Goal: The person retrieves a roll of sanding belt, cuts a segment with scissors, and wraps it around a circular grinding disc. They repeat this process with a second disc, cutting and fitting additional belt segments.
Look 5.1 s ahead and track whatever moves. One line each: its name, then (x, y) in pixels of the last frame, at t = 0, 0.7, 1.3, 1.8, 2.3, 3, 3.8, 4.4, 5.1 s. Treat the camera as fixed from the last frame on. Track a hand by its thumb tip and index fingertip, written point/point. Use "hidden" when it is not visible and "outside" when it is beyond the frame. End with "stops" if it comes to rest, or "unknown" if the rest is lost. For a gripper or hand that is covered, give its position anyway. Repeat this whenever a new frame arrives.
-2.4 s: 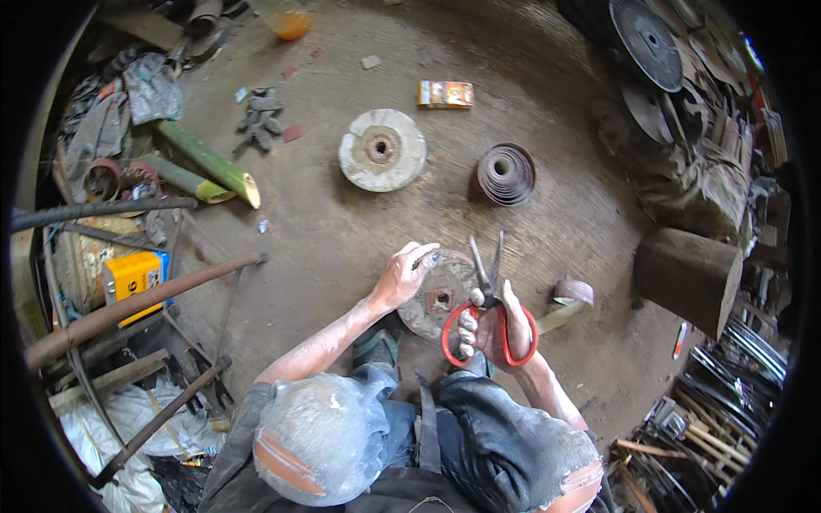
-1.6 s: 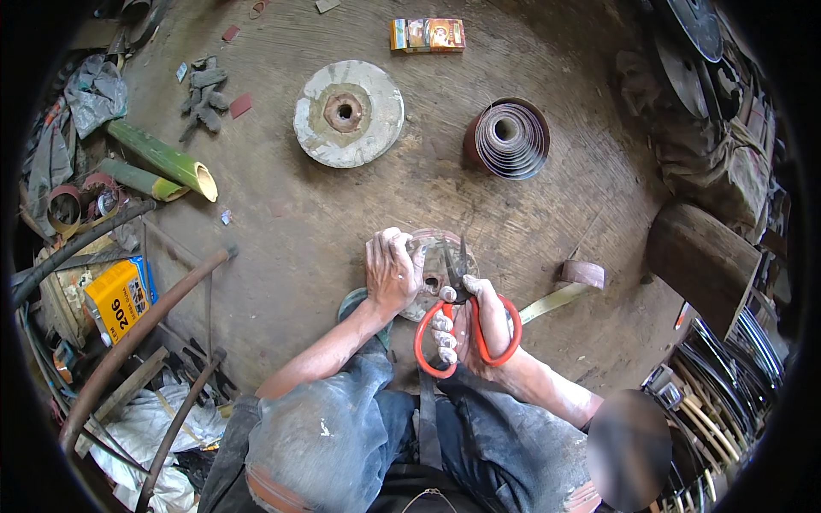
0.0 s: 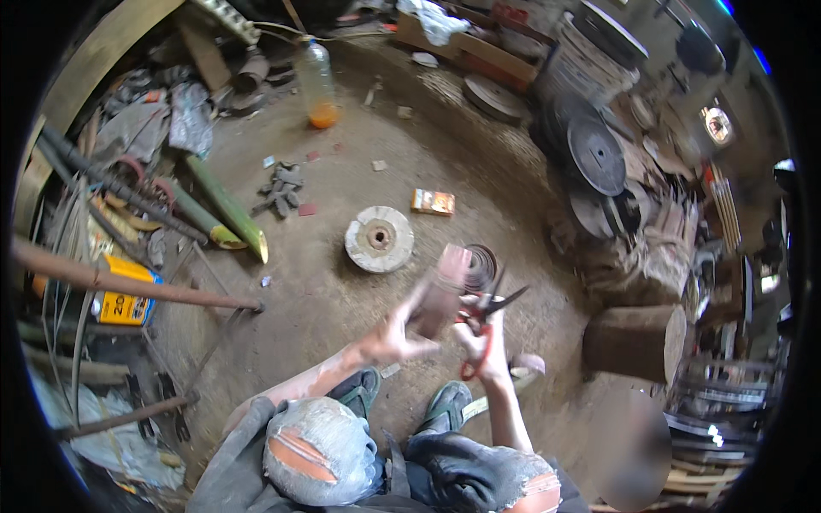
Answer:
red-handled scissors: (485, 318) (466, 360) (430, 356) (427, 360) (430, 346) (444, 372) (451, 366) (434, 337) (435, 338)
worn grey grinding disc: (439, 292) (412, 352) (414, 353) (413, 354) (413, 350) (401, 315) (419, 345) stops
worn pinkish sanding strip: (448, 276) (423, 322) (423, 326) (421, 327) (420, 326) (401, 312) (416, 317) (424, 320) (439, 301)
left hand: (433, 346)/(426, 279) (397, 318)/(391, 306) (405, 323)/(399, 320) (404, 327)/(398, 321) (401, 330)/(398, 323) (384, 343)/(388, 301) (402, 315)/(393, 298) (402, 309)/(400, 305) (410, 323)/(415, 300)
right hand: (450, 320)/(471, 292) (476, 341)/(457, 360) (431, 345)/(415, 355) (427, 347)/(413, 357) (425, 331)/(416, 340) (448, 352)/(435, 382) (471, 341)/(442, 364) (439, 327)/(423, 335) (432, 320)/(427, 321)

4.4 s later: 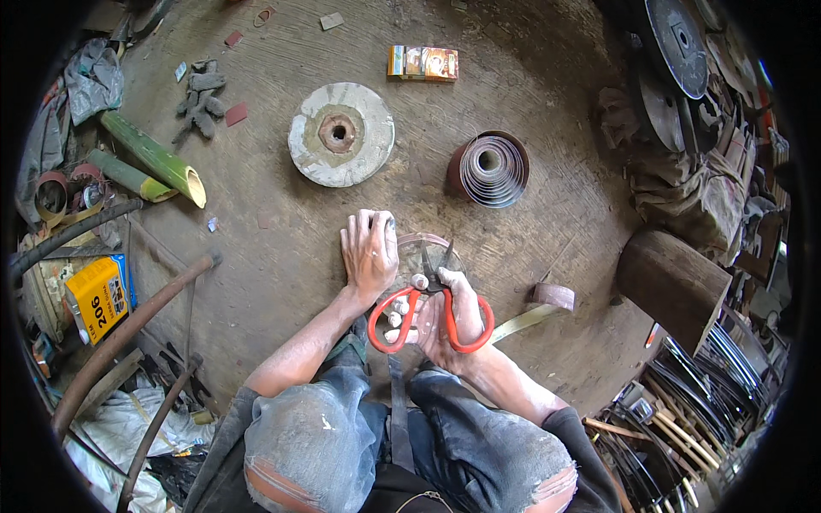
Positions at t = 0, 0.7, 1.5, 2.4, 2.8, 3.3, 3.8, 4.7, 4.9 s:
red-handled scissors: (434, 295) (435, 289) (478, 455) (419, 317) (419, 317) (419, 317) (425, 274) (417, 353) (410, 339)
worn grey grinding disc: (418, 272) (414, 280) (462, 276) (308, 314) (335, 381) (333, 292) (324, 244) (337, 239) (334, 242)
worn pinkish sanding strip: (422, 239) (439, 244) (499, 265) (307, 298) (328, 327) (331, 259) (326, 244) (352, 249) (350, 253)
left hand: (391, 226)/(387, 219) (401, 251)/(407, 218) (411, 351)/(434, 231) (285, 339)/(296, 274) (309, 364)/(358, 290) (302, 300)/(301, 240) (328, 267)/(306, 226) (342, 278)/(332, 228) (345, 278)/(334, 229)
right hand: (441, 269)/(418, 286) (432, 251)/(424, 256) (534, 383)/(504, 438) (413, 325)/(419, 269) (383, 392)/(358, 364) (518, 258)/(505, 257) (427, 299)/(445, 267) (442, 354)/(392, 341) (408, 336)/(392, 339)

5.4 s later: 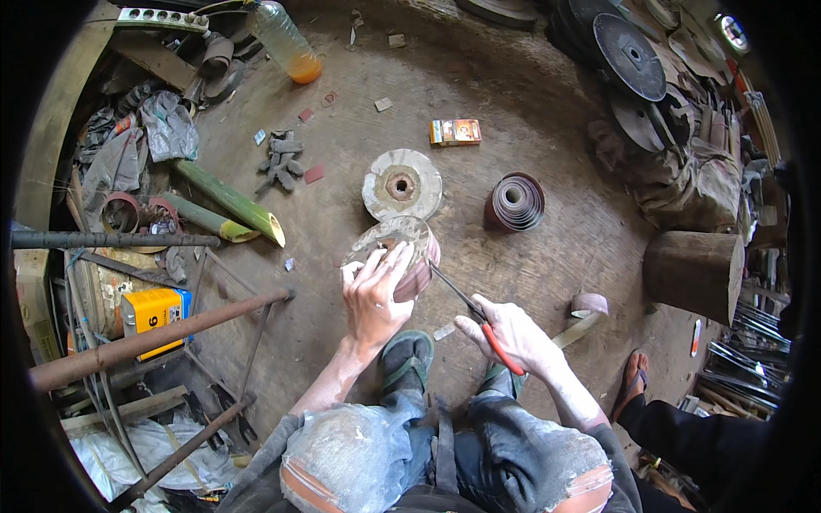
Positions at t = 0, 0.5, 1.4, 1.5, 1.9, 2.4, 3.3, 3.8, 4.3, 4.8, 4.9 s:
red-handled scissors: (481, 318) (465, 315) (470, 290) stops
worn grey grinding disc: (399, 256) (421, 255) (404, 317) (413, 325) (437, 321) (419, 266) (410, 293) (407, 300) (370, 285) (384, 338) (382, 347)
worn pinkish sanding strip: (421, 269) (424, 255) (426, 272) (429, 274) (475, 288) (415, 292) (410, 296) (408, 300) (376, 285) (418, 300) (431, 327)
left hand: (405, 293)/(408, 249) (417, 290)/(411, 241) (400, 298)/(412, 267) (411, 301)/(425, 274) (431, 295)/(442, 272) (407, 302)/(410, 271) (408, 313)/(402, 282) (399, 306)/(406, 275) (402, 307)/(384, 265) (405, 330)/(403, 261) (407, 334)/(406, 266)
right hand: (460, 324)/(479, 314) (469, 296)/(458, 340) (485, 287)/(462, 259) (466, 290)/(435, 274) (540, 252)/(525, 265) (439, 277)/(472, 286) (431, 340)/(475, 327) (410, 293)/(417, 311) (451, 335)/(462, 354) (429, 299)/(409, 281) (423, 299)/(405, 288)

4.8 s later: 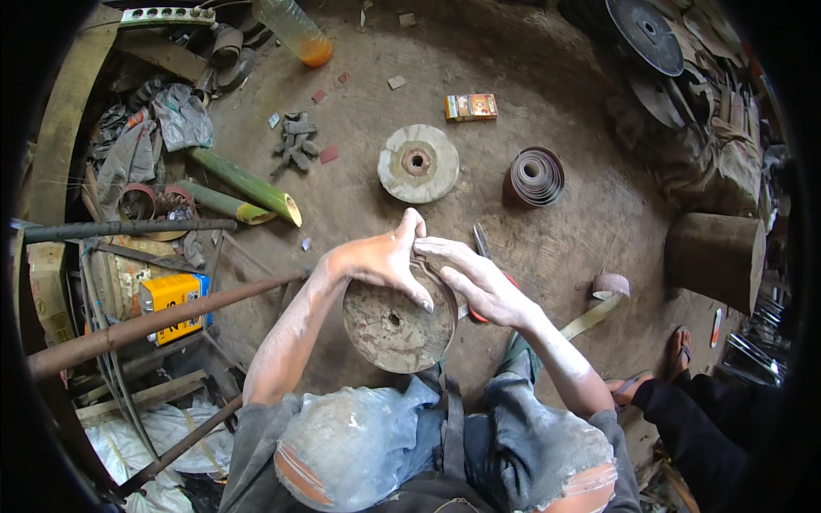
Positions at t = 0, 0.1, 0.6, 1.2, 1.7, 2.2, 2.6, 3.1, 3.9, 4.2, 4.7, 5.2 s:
worn grey grinding disc: (399, 315) (397, 325) (404, 352) (421, 251) (400, 284) (414, 281) (413, 230) (409, 340) (367, 322) (364, 341) (380, 251) (390, 350)
worn pinkish sanding strip: (434, 276) (447, 305) (459, 349) (444, 253) (410, 285) (515, 261) (481, 239) (501, 345) (489, 388) (486, 306) (468, 304) (408, 385)
left hand: (421, 307)/(419, 237) (422, 311)/(422, 242) (434, 341)/(445, 275) (432, 244)/(444, 208) (406, 299)/(411, 257) (411, 303)/(393, 271) (401, 263)/(388, 195) (421, 365)/(385, 324) (389, 325)/(387, 312) (377, 371)/(323, 336) (390, 304)/(368, 261) (383, 355)/(369, 332)
right hand: (445, 274)/(424, 255) (438, 275)/(419, 263) (436, 277)/(431, 294) (448, 252)/(493, 249) (413, 295)/(426, 313) (561, 252)/(566, 238) (455, 238)/(461, 247) (516, 334)/(512, 337) (369, 356)/(393, 364) (534, 304)/(550, 320) (442, 264)/(463, 289) (425, 408)/(430, 385)

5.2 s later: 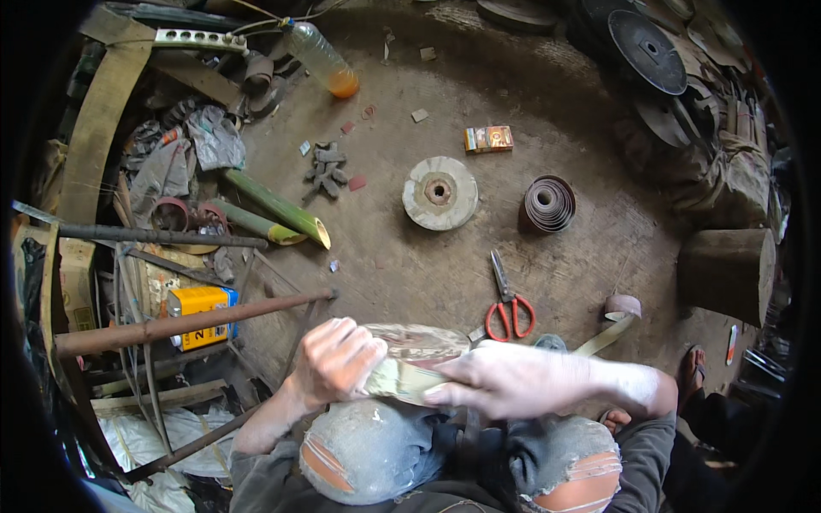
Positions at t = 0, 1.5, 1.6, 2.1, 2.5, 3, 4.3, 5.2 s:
red-handled scissors: (507, 300) (507, 300) (507, 300) (507, 300) (507, 300) (502, 285) (484, 281) (484, 281)
worn grey grinding disc: (408, 359) (419, 298) (419, 298) (419, 298) (419, 298) (419, 298) (427, 282) (408, 239)
white grinding disc with brown hub: (439, 194) (439, 194) (439, 194) (353, 255) (358, 243) (371, 224) (381, 223) (381, 223)
maroon sanding belt roll: (548, 204) (548, 204) (545, 202) (448, 212) (447, 209) (447, 209) (537, 258) (464, 274)
worn pinkish sanding strip: (421, 382) (571, 331) stops
left hand: (401, 363)/(390, 341) (449, 278)/(441, 220) (430, 298)/(430, 233) (404, 303)/(367, 251) (410, 304)/(386, 241) (404, 293)/(389, 227) (425, 309)/(390, 276) (421, 257)/(456, 245)
right hand: (435, 405)/(442, 389) (539, 238)/(560, 199) (533, 230)/(549, 193) (463, 235)/(458, 203) (488, 298)/(507, 258) (508, 288)/(512, 258) (559, 266)/(548, 248) (483, 306)/(517, 243)

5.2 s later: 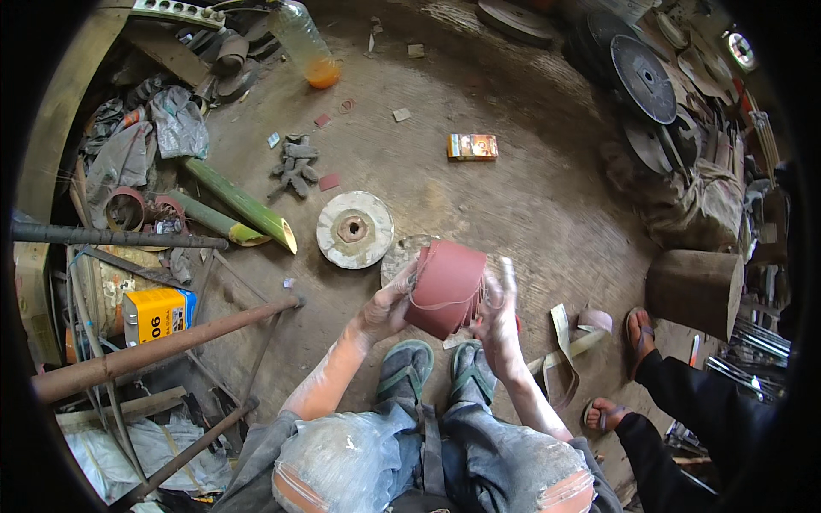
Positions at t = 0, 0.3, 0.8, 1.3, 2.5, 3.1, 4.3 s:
worn grey grinding disc: (404, 260) (404, 260) (404, 260) (404, 260) (405, 281) (408, 265) (388, 235)
maroon sanding belt roll: (446, 289) (446, 317) (438, 358) (460, 315) (434, 313) (459, 380) (442, 301)
left hand: (408, 273)/(440, 258) (434, 321)/(439, 285) (431, 351)/(431, 335) (407, 289)/(380, 285) (409, 261)/(403, 245) (407, 255)/(406, 216) (410, 248)/(395, 208)
right hand: (477, 329)/(505, 260) (438, 348)/(478, 287) (441, 361)/(443, 332) (472, 301)/(473, 292) (444, 300)/(434, 303) (487, 371)/(464, 338) (445, 274)/(463, 232)

